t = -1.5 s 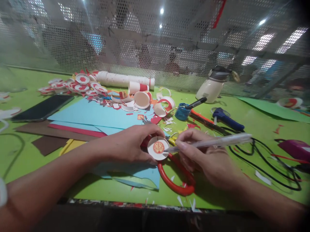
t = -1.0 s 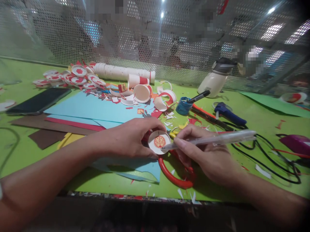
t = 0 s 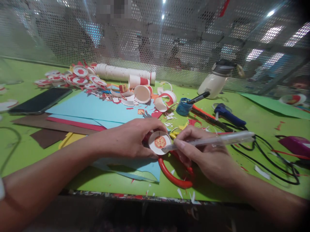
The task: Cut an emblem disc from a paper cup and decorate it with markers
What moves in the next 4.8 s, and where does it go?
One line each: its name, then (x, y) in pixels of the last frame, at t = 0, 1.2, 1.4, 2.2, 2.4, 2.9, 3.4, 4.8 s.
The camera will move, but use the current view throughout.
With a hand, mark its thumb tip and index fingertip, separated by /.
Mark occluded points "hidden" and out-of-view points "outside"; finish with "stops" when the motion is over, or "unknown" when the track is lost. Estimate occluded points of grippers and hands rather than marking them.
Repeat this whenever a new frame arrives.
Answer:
paper cup base with red-gold emblem: (160, 143) (160, 143) (160, 143) (160, 143) (160, 143) (161, 144) (162, 143) (167, 134)
translucent white marker pen: (211, 141) (211, 141) (211, 142) (211, 142) (211, 142) (209, 143) (234, 133) (217, 145)
left hand: (158, 156)/(165, 139) (157, 155)/(166, 140) (159, 154)/(166, 140) (159, 155)/(166, 140) (158, 154)/(167, 140) (159, 155)/(168, 141) (163, 156)/(172, 137) (170, 148)/(174, 122)
right hand: (173, 141)/(179, 148) (173, 142)/(179, 149) (173, 142)/(179, 150) (174, 143)/(178, 150) (173, 144)/(178, 151) (174, 147)/(178, 154) (198, 123)/(190, 128) (175, 134)/(180, 131)

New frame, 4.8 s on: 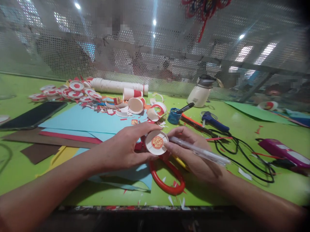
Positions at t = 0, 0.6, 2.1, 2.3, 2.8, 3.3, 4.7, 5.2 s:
paper cup base with red-gold emblem: (157, 142) (153, 145) (153, 149) stops
translucent white marker pen: (198, 150) (206, 142) (195, 149) (195, 149) (195, 149) (195, 149) (200, 161) (199, 159)
left hand: (160, 155)/(163, 132) (154, 158)/(157, 141) (154, 160)/(157, 145) (153, 160)/(157, 145) (153, 160)/(158, 144) (152, 160)/(157, 145) (154, 158)/(155, 147) (153, 159)/(156, 147)
right hand: (163, 142)/(168, 139) (177, 134)/(175, 145) (164, 147)/(166, 154) (164, 146)/(167, 155) (164, 146)/(166, 154) (163, 145)/(166, 154) (163, 153)/(166, 161) (164, 153)/(167, 161)

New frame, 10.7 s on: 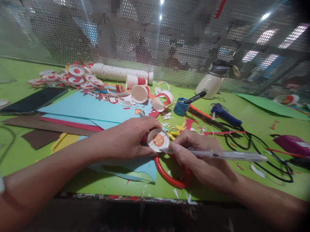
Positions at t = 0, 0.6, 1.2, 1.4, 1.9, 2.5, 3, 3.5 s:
translucent white marker pen: (214, 154) (214, 152) (212, 152) (212, 152) (213, 150) (209, 148) (208, 147) (206, 145)

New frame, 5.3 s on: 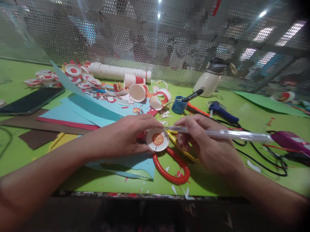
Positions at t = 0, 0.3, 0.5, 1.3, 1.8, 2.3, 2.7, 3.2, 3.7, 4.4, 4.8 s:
paper cup base with red-gold emblem: (157, 139) (162, 143) (163, 144) (160, 129) (157, 131) (156, 135) stops
translucent white marker pen: (219, 133) (208, 136) (207, 132) (209, 129) (213, 134) (209, 133) (208, 138) (206, 144) (208, 152) stops
left hand: (157, 149)/(166, 135) (159, 153)/(173, 135) (159, 155)/(172, 135) (161, 143)/(164, 119) (157, 144)/(162, 120) (159, 149)/(165, 129) (159, 149)/(163, 129) (158, 148)/(162, 131) stops
right hand: (183, 120)/(176, 129) (169, 131)/(168, 129) (169, 132)/(171, 128) (170, 128)/(176, 125) (178, 124)/(178, 118) (176, 127)/(171, 134) (170, 138)/(170, 137) (167, 142)/(169, 144) (167, 147)/(165, 149) stops

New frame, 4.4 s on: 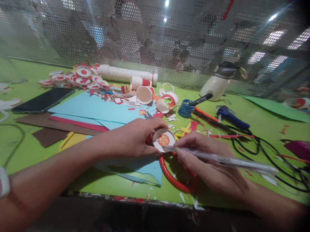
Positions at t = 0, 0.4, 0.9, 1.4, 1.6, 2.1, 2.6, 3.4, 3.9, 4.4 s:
translucent white marker pen: (220, 160) (221, 160) (227, 159) (235, 162) (228, 164) (224, 166) (223, 167) (222, 167) (222, 164) (221, 164)
right hand: (176, 151)/(174, 153) (175, 151)/(174, 152) (180, 147)/(179, 152) (183, 145)/(180, 151) (178, 150)/(176, 154) stops

